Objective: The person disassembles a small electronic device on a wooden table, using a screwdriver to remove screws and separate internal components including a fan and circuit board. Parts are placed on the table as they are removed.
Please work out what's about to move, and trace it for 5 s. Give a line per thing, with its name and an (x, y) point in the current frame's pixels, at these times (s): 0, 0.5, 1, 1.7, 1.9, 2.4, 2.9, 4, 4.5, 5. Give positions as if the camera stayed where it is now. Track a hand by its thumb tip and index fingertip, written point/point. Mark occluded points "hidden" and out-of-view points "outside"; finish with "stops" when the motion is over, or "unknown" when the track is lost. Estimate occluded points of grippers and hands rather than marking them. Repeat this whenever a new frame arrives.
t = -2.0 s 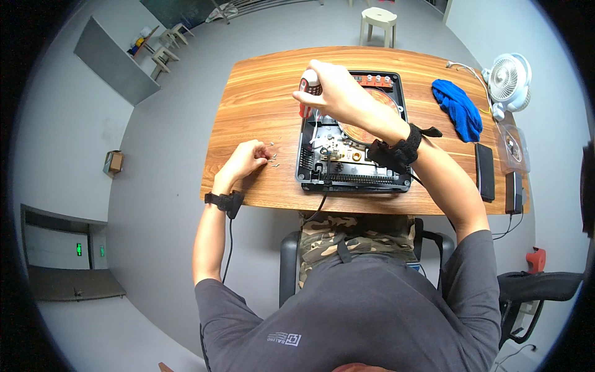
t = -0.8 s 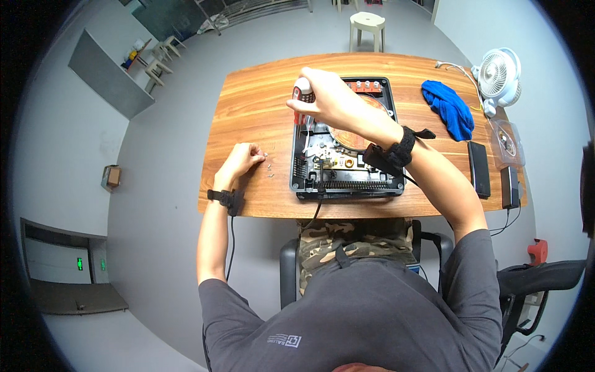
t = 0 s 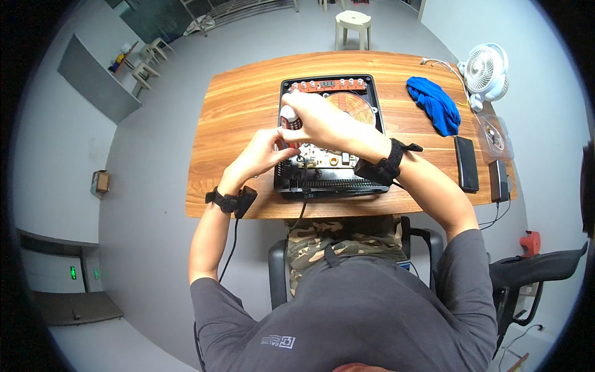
right hand: (280, 133)/(289, 114) (280, 141)/(289, 124) (281, 141)/(288, 122) (283, 140)/(288, 121) (282, 141)/(289, 122) (287, 145)/(287, 130) (286, 144)/(290, 121) (290, 143)/(280, 127) (292, 145)/(288, 126) (284, 145)/(285, 122)

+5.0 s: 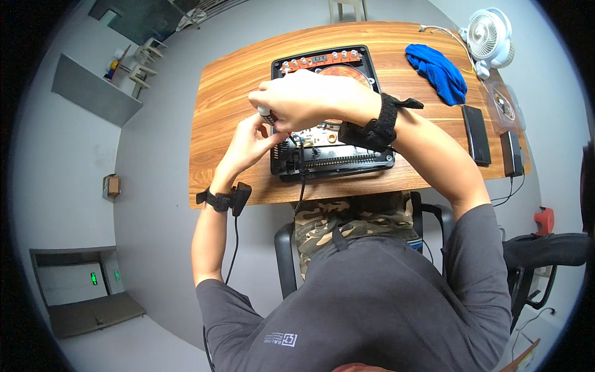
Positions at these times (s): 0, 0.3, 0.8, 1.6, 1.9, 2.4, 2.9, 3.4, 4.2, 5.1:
red and white handled screwdriver: (277, 125) (275, 122) (273, 122) (272, 121) (272, 120) (267, 117) (253, 105) (311, 75) (409, 114) (401, 115)
small metal screw: hidden hidden hidden hidden hidden (282, 146) (268, 142) (253, 134) hidden hidden
left hand: (285, 137)/(280, 124) (288, 132)/(284, 125) (287, 129)/(282, 122) (283, 132)/(279, 123) (284, 132)/(280, 123) (271, 140)/(271, 123) (267, 140)/(266, 134) (250, 132)/(249, 131) (254, 130)/(251, 122) (286, 132)/(287, 124)
right hand: (272, 128)/(272, 104) (271, 124)/(271, 102) (268, 124)/(270, 102) (268, 123)/(267, 100) (267, 122)/(266, 99) (257, 114)/(263, 88) (243, 99)/(252, 70) (303, 54)/(320, 34) (398, 96)/(410, 82) (391, 96)/(406, 82)

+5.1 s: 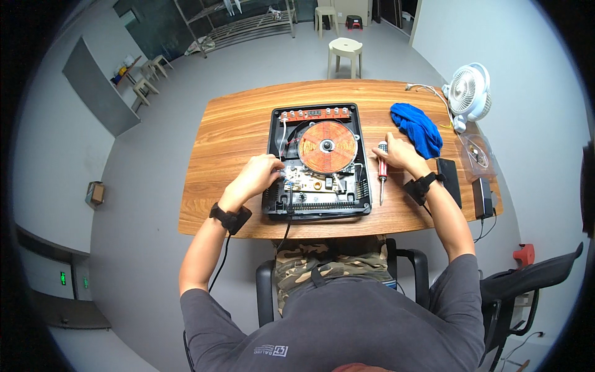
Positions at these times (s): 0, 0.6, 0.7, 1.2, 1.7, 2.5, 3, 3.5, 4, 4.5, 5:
left hand: (279, 175)/(280, 168) (282, 173)/(281, 170) (283, 174)/(281, 171) (283, 174)/(283, 171) (282, 173)/(282, 171) (274, 180)/(273, 178) (280, 180)/(278, 176) (280, 178)/(280, 176) (279, 177)/(278, 176) (274, 183)/(272, 179) (285, 194)/(294, 169)
right hand: (374, 150)/(390, 138) (299, 184)/(299, 178) (298, 188)/(299, 180) (297, 192)/(305, 183) (297, 192)/(303, 184) (297, 190)/(301, 184) (296, 189)/(300, 183) (297, 190)/(300, 182) (297, 190)/(300, 183) (296, 189)/(300, 183) (320, 142)/(315, 134)

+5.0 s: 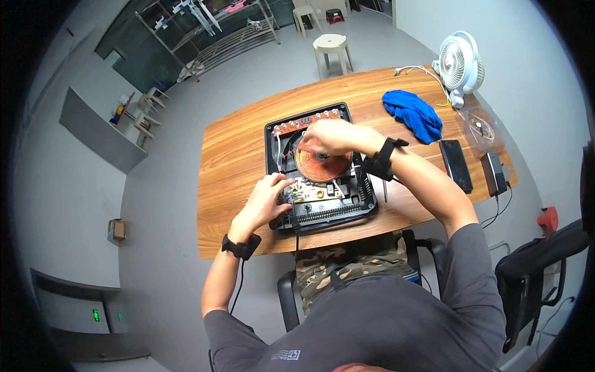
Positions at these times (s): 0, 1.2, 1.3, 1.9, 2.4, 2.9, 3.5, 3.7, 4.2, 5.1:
round copper induction coil: (322, 156) (322, 153) (322, 147) (304, 133) (238, 153) (232, 176) (236, 183) (239, 185) (244, 190) (235, 193)
main circuit board with heat sink: (317, 191) (320, 192) (322, 189) (300, 191) (240, 208) (247, 221) stops
left hand: (289, 208)/(293, 182) (300, 202)/(295, 176) (302, 201)/(293, 176) (283, 207)/(267, 182) (229, 225)/(211, 210) (237, 238)/(222, 222) (235, 235)/(220, 223) (238, 235)/(223, 221) stops
right hand: (313, 150)/(307, 142) (326, 125)/(328, 128) (326, 118)/(328, 121) (316, 100)/(315, 107) (252, 119)/(252, 127) (239, 146)/(241, 154) (242, 157)/(244, 164) (244, 161)/(245, 167) (251, 168)/(253, 171) (250, 149)/(255, 153)

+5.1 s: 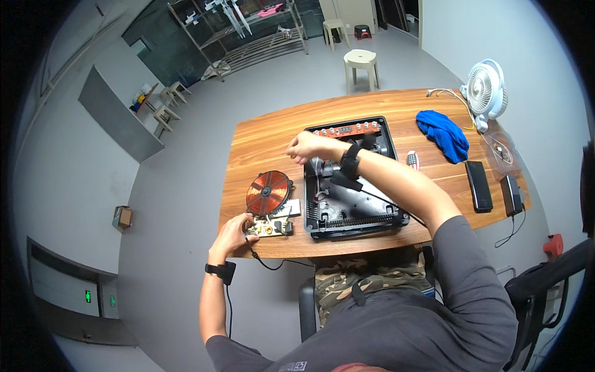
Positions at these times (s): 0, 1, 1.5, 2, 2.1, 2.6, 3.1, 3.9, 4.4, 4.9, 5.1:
red and white handled screwdriver: (414, 165) (416, 180) (414, 179) (416, 182) (416, 183) (415, 184) (417, 184) (416, 185) (414, 184) (431, 139) (414, 121)
left hand: (257, 239)/(249, 224) (311, 226)/(316, 200) (336, 234)/(341, 206) (365, 252)/(375, 228) (361, 256)/(370, 233) (358, 240)/(364, 231) (363, 233)/(362, 230) (361, 234)/(362, 228) (361, 236)/(361, 233) (368, 221)/(360, 211) (367, 222)/(356, 223)
right hand: (285, 152)/(288, 156) (398, 156)/(413, 143) (403, 162)/(414, 153) (403, 169)/(405, 171) (402, 171)/(405, 173) (399, 172)/(405, 173) (397, 171)/(406, 175) (400, 174)/(405, 176) (401, 176)/(406, 178) (414, 126)/(419, 133) (396, 107)/(401, 109)

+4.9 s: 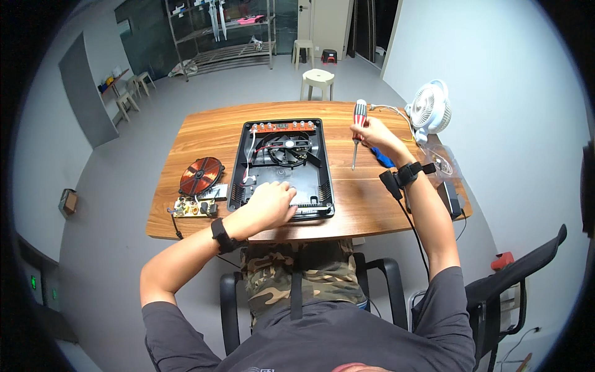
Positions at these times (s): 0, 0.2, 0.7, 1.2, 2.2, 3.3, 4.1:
red and white handled screwdriver: (358, 126) (342, 107) (311, 103) (313, 100) (309, 119) (313, 126) (312, 118)
left hand: (296, 208)/(288, 198) (294, 211)/(284, 211) (294, 217)/(283, 218) (284, 156)/(281, 153) (307, 135)/(307, 133) (312, 140)/(310, 137) (312, 126)/(313, 124)
right hand: (351, 126)/(354, 134) (334, 106)/(339, 110) (303, 106)/(312, 99) (305, 101)/(314, 89) (305, 117)/(310, 101) (308, 122)/(313, 106) (304, 110)/(314, 108)

